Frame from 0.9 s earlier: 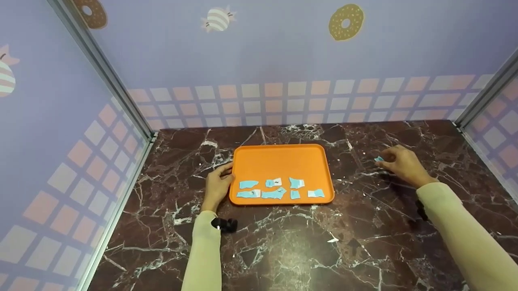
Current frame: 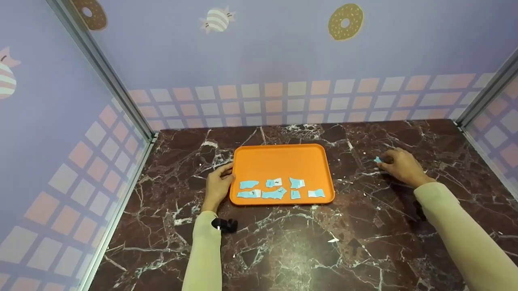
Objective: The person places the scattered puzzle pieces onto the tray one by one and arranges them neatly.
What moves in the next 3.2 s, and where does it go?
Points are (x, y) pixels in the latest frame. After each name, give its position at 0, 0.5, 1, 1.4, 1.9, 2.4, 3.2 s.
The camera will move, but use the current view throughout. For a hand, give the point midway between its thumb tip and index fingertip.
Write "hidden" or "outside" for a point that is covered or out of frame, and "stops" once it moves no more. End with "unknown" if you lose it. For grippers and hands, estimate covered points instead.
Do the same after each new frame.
small light blue puzzle piece: (378, 160) (379, 161) (376, 164) (365, 163) (348, 165) (334, 171) (319, 178)
right hand: (375, 159) (378, 160) (376, 163) (366, 162) (350, 164) (336, 170) (320, 176)

